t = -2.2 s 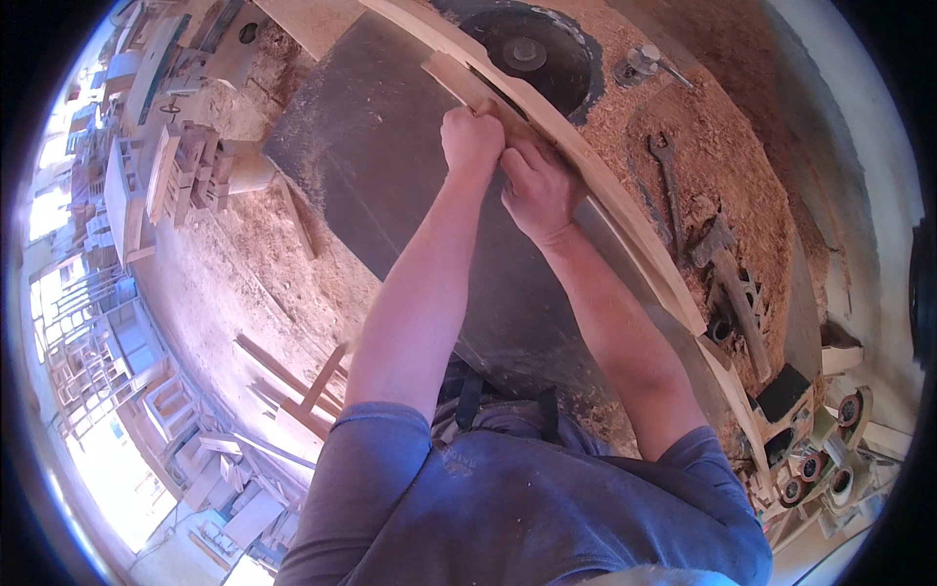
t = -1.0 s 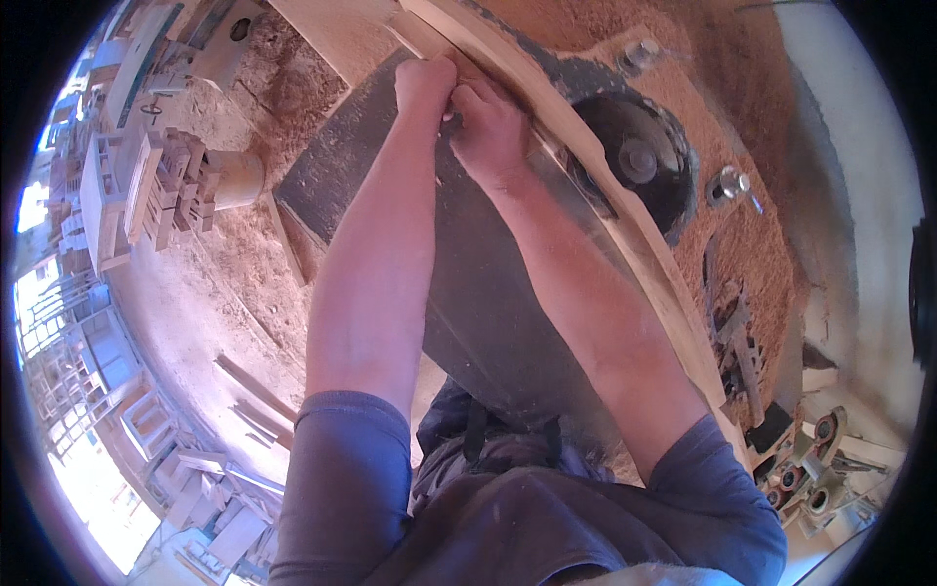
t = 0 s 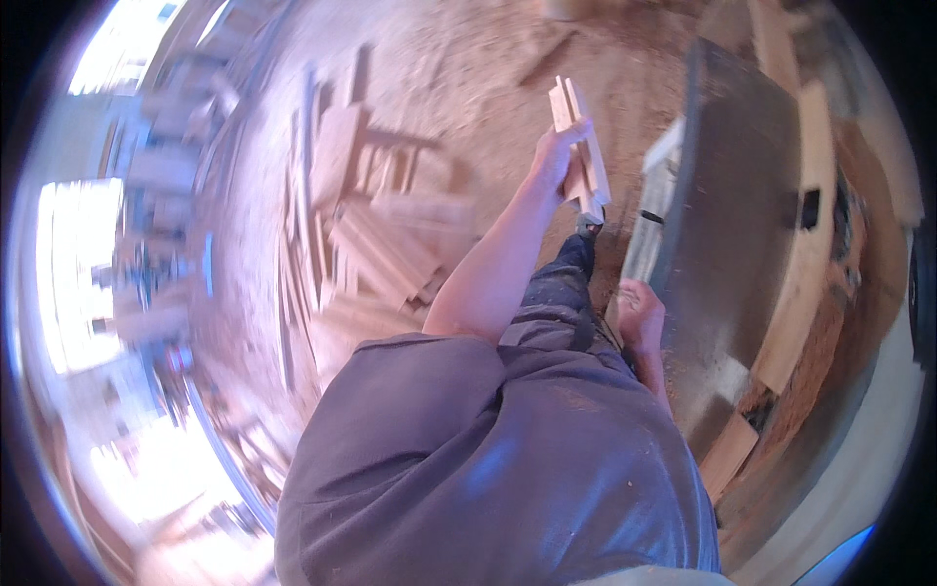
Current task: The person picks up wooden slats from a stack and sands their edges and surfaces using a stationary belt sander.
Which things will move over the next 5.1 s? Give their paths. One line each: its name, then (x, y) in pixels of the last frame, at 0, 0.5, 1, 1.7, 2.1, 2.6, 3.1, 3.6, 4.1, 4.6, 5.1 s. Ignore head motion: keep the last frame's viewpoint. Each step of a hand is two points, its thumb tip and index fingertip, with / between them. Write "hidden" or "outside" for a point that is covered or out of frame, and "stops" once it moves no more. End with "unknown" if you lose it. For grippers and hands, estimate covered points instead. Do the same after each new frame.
grooved wooden slat: (580, 146) (362, 265) stops
grooved wooden slat: hidden hidden hidden (350, 356) (375, 300) (493, 260) (625, 250) (735, 275) (755, 311) (765, 311) (777, 262)
left hand: (583, 130)/(582, 133) (378, 255)/(358, 246) (376, 289)/(347, 286) (330, 356)/(337, 334) (332, 285)/(367, 257) (430, 204)/(481, 186) (612, 193)/(630, 148) (743, 264)/(744, 254) (760, 306)/(751, 287) (765, 299)/(755, 284) (778, 251)/(770, 240)
right hand: (623, 296)/(621, 286) (573, 327)/(564, 315) (553, 343)/(541, 334) (481, 335)/(476, 323) (422, 356)/(424, 331) (538, 325)/(521, 306) (638, 332)/(628, 306) (711, 347)/(729, 339) (723, 390)/(740, 384) (748, 345)/(752, 339) (764, 290)/(769, 286)

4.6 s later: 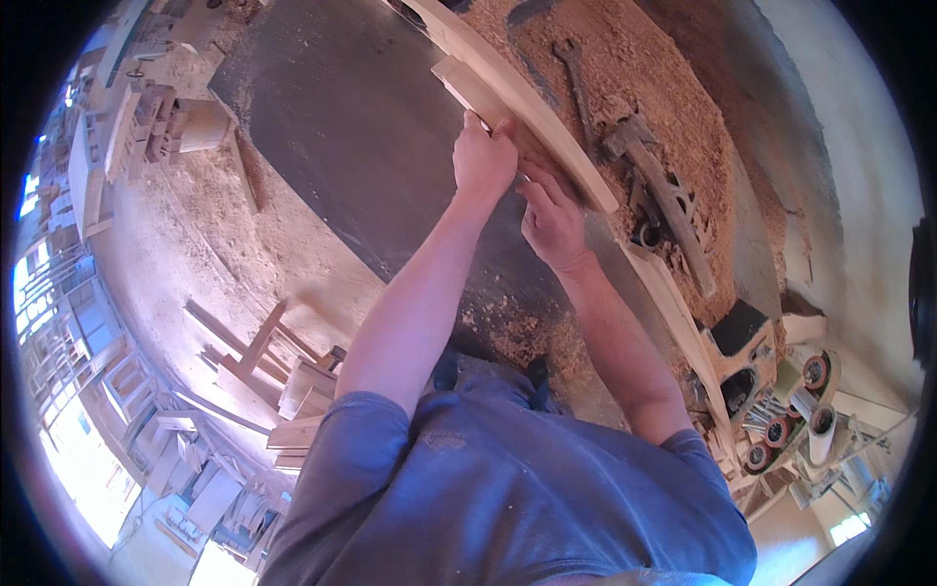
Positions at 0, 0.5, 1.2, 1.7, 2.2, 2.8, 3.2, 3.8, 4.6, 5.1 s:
grooved wooden slat: (512, 135) (459, 85) (411, 39) (384, 14) outside (288, 43) (250, 209) (279, 395) hidden hidden
left hand: (503, 122)/(482, 122) (451, 72)/(439, 73) (407, 34)/(402, 38) (380, 8)/(378, 12) outside (280, 49)/(290, 32) (249, 219)/(246, 184) (288, 447)/(285, 447) (334, 463)/(324, 435) (344, 461)/(340, 444)
right hand: (533, 193)/(523, 189) (473, 133)/(467, 127) (427, 81)/(418, 77) (390, 45)/(380, 41) (349, 12)/(338, 6) (323, 151)/(316, 147) (285, 234)/(292, 199) (299, 408)/(282, 380) (304, 435)/(307, 411) (312, 436)/(312, 417)

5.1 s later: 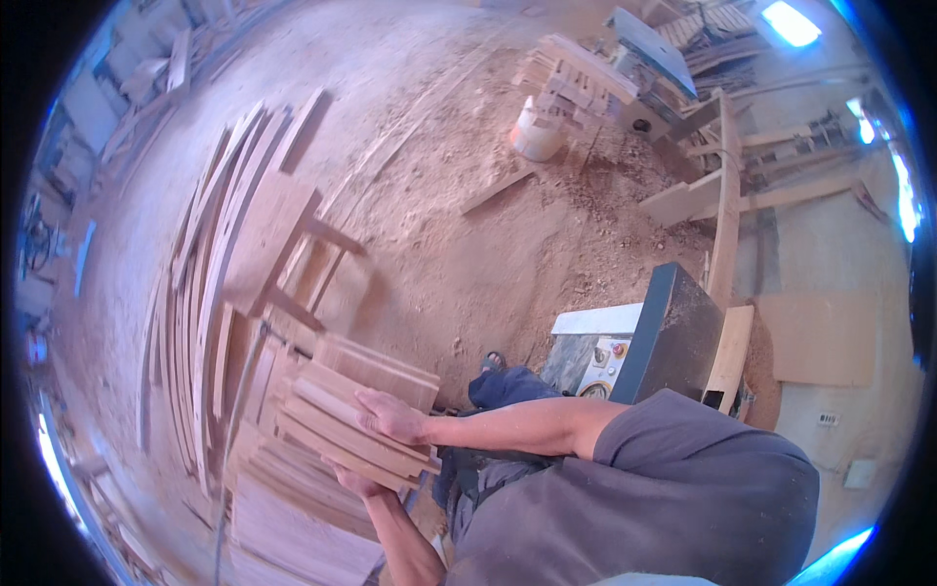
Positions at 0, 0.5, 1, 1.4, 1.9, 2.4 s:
bundle of grooved wooden slats: (351, 425) (438, 261) (571, 97) (626, 64) stops
left hand: (329, 454)/(333, 432) (394, 276)/(412, 257) (538, 84)/(551, 96) (610, 43)/(617, 59) (622, 58)/(610, 62) (626, 61)/(603, 61)
right hand: (359, 414)/(360, 392) (461, 242)/(450, 236) (607, 91)/(583, 87) (649, 70)/(628, 69) (637, 67)/(617, 68) (639, 73)/(619, 74)

